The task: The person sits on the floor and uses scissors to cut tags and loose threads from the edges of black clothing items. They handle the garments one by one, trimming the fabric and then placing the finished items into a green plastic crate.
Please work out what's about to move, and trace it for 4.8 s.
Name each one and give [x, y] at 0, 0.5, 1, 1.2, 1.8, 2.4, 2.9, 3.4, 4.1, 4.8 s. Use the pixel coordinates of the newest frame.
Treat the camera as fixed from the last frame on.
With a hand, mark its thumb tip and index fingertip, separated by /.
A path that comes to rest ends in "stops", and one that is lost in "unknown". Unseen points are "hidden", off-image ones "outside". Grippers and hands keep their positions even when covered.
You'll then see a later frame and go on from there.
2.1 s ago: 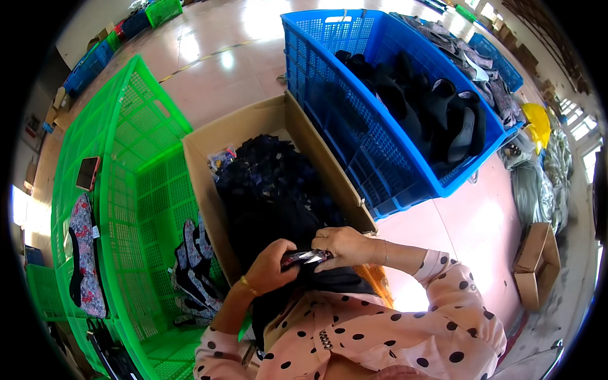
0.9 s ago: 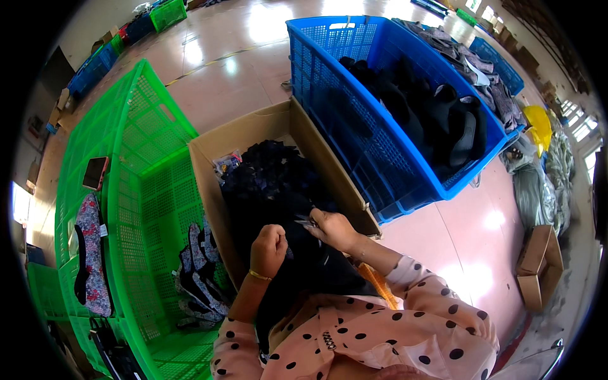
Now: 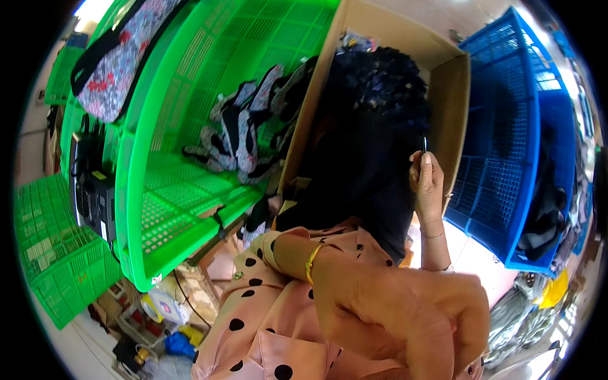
small metal thread snips: [425, 147] [422, 153] [416, 157] [415, 166] [436, 191] [428, 202] [434, 219] [419, 231] [433, 209] [409, 216]
floral fabric shoe upper with black lining: [240, 136] [241, 141] [233, 141] [244, 135] [372, 208] [364, 213] [365, 225] [367, 224] [371, 219] [379, 213]
left hand: [379, 375]/outside [264, 143]/[260, 138] [263, 141]/[254, 145] [257, 131]/[247, 126] [369, 230]/[375, 222] [367, 238]/[374, 231] [408, 221]/[411, 212] [420, 216]/[408, 210] [409, 152]/[420, 135] [387, 218]/[393, 211]
right hand: [426, 153]/[411, 161] [424, 159]/[407, 167] [417, 161]/[405, 172] [401, 165]/[400, 174] [417, 193]/[415, 199] [412, 206]/[410, 207] [421, 212]/[429, 206] [406, 230]/[404, 232] [436, 215]/[418, 222] [401, 218]/[408, 207]

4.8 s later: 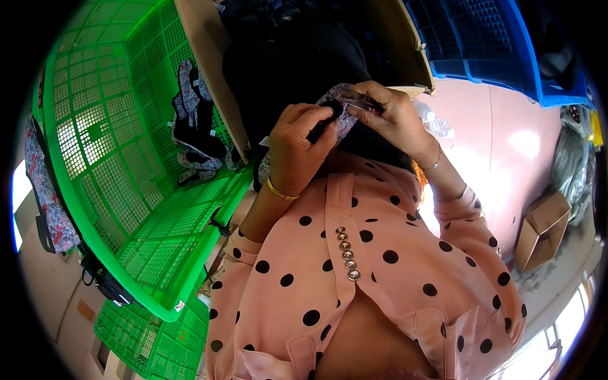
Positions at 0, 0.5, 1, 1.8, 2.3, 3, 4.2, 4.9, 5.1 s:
small metal thread snips: [361, 104] [423, 59] [360, 109] [424, 76] [366, 146] [341, 144] [371, 77] [361, 86] [354, 86]
floral fabric shoe upper with black lining: [321, 123] [324, 125] [325, 148] [364, 149] [344, 185] [327, 166] [313, 109] [318, 114] [317, 116]
left hand: [332, 124]/[330, 112] [328, 122]/[324, 108] [334, 122]/[341, 102] [349, 156]/[357, 144] [322, 186]/[337, 156] [322, 198]/[327, 174] [282, 100]/[280, 91] [318, 78]/[316, 75] [317, 76]/[312, 75]
right hand: [354, 112]/[351, 94] [408, 69]/[404, 68] [355, 125]/[378, 105] [408, 92]/[409, 97] [361, 198]/[339, 170] [341, 198]/[334, 167] [368, 81]/[370, 73] [356, 98]/[381, 91] [350, 98]/[377, 93]

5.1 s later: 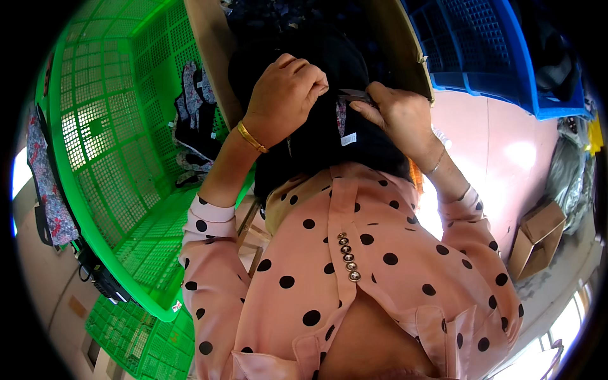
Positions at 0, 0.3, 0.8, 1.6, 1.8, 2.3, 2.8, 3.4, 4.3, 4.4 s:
small metal thread snips: [357, 96] [353, 94] [359, 72] [344, 62] [341, 91] [407, 73] [375, 141] [387, 160] [372, 117] [371, 125]
floral fabric shoe upper with black lining: [321, 123] [320, 124] [315, 120] [305, 111] [294, 119] [280, 131] [310, 126] [351, 164] [346, 168] [345, 166]
left hand: [322, 85]/[318, 83] [326, 86]/[321, 84] [296, 78]/[301, 69] [302, 111]/[295, 92] [268, 100]/[272, 83] [217, 97]/[244, 83] [284, 133]/[294, 111] [349, 161]/[345, 140] [317, 124]/[318, 127] [312, 121]/[316, 125]
right hand: [354, 108]/[380, 103] [349, 105]/[375, 102] [362, 77]/[358, 79] [331, 78]/[325, 67] [326, 110]/[323, 80] [403, 77]/[401, 70] [353, 160]/[356, 121] [371, 171]/[366, 160] [364, 141]/[373, 133] [365, 146]/[372, 134]

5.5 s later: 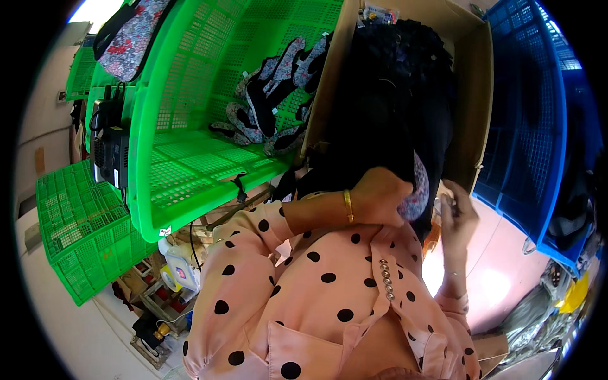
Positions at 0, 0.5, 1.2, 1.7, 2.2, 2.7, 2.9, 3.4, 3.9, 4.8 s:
small metal thread snips: [447, 193] hidden hidden [411, 156] [433, 168] [447, 112] [442, 130] [457, 105] [577, 174] [429, 135]
floral fabric shoe upper with black lining: [414, 190] [414, 232] [424, 136] [419, 172] [408, 165] [426, 134] [420, 137] [429, 127] [589, 136] hidden
floral fabric shoe upper with black lining: [283, 142] [283, 142] [283, 142] [283, 142] [283, 142] [283, 142] [283, 142] [283, 142] [279, 143] [356, 136]
left hand: [400, 218]/[396, 200] [404, 254]/[407, 236] [412, 143]/[414, 135] [400, 155]/[400, 145] [385, 186]/[404, 156] [414, 113]/[420, 101] [410, 120]/[417, 107] [416, 109]/[416, 102] [296, 135]/[292, 135] [377, 162]/[383, 152]
right hand: [439, 198]/[445, 187] [414, 250]/[415, 230] [419, 140]/[423, 136] [414, 194]/[423, 162] [417, 178]/[436, 173] [433, 113]/[442, 112] [427, 134]/[438, 124] [440, 123]/[448, 123] [579, 165]/[572, 171] [409, 139]/[411, 132]

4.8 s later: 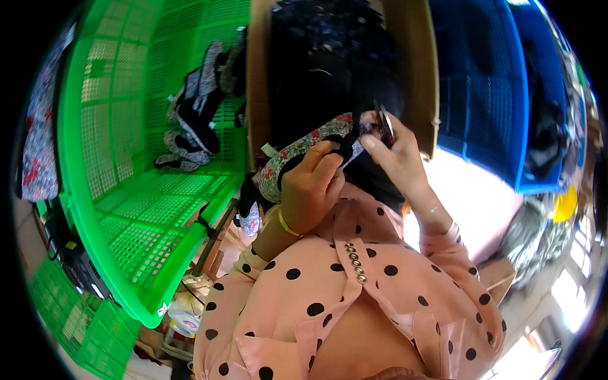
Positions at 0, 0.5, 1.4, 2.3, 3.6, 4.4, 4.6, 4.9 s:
small metal thread snips: [384, 123] [423, 150] [395, 157] [405, 141] [404, 144] [394, 157] [395, 161] [455, 158]
floral fabric shoe upper with black lining: [306, 152] [362, 170] [357, 175] hidden [385, 152] [383, 179] [386, 185] [408, 199]
left hand: [335, 166]/[339, 156] [383, 160]/[382, 147] [402, 147]/[396, 145] [377, 163]/[382, 155] [371, 159]/[370, 150] [381, 166]/[383, 155] [385, 169]/[385, 158] [392, 197]/[394, 183]
right hand: [363, 135]/[364, 124] [400, 150]/[404, 153] [385, 163]/[389, 164] [403, 150]/[400, 152] [404, 153]/[399, 155] [388, 171]/[404, 161] [393, 169]/[410, 164] [449, 172]/[438, 170]

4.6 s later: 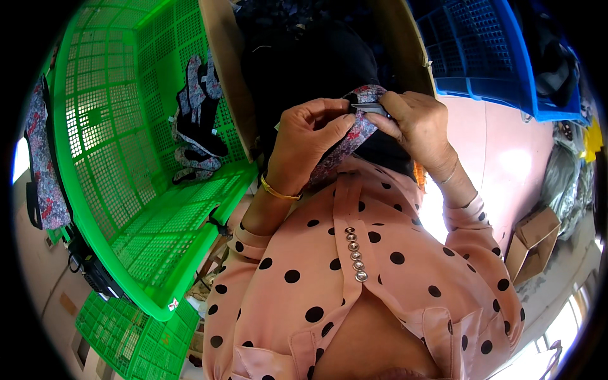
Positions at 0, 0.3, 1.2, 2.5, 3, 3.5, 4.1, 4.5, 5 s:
small metal thread snips: [369, 108] [432, 81] [372, 148] [362, 87] [377, 88] [356, 82] [358, 61] [375, 67] [377, 63]
floral fabric shoe upper with black lining: [346, 133] [378, 141] [353, 186] [326, 113] [333, 115] [333, 115] [331, 111] [333, 115] [339, 110]
left hand: [351, 118]/[352, 106] [367, 147]/[367, 131] [348, 226]/[364, 183] [297, 95]/[300, 82] [331, 81]/[331, 74] [330, 75]/[326, 72] [315, 101]/[294, 60] [328, 83]/[315, 72] [324, 70]/[321, 70]
right hand: [368, 117]/[389, 107] [427, 97]/[421, 103] [369, 199]/[359, 167] [363, 95]/[369, 79] [373, 98]/[390, 96] [355, 92]/[372, 88] [340, 74]/[353, 82] [354, 79]/[359, 80] [362, 74]/[365, 79]

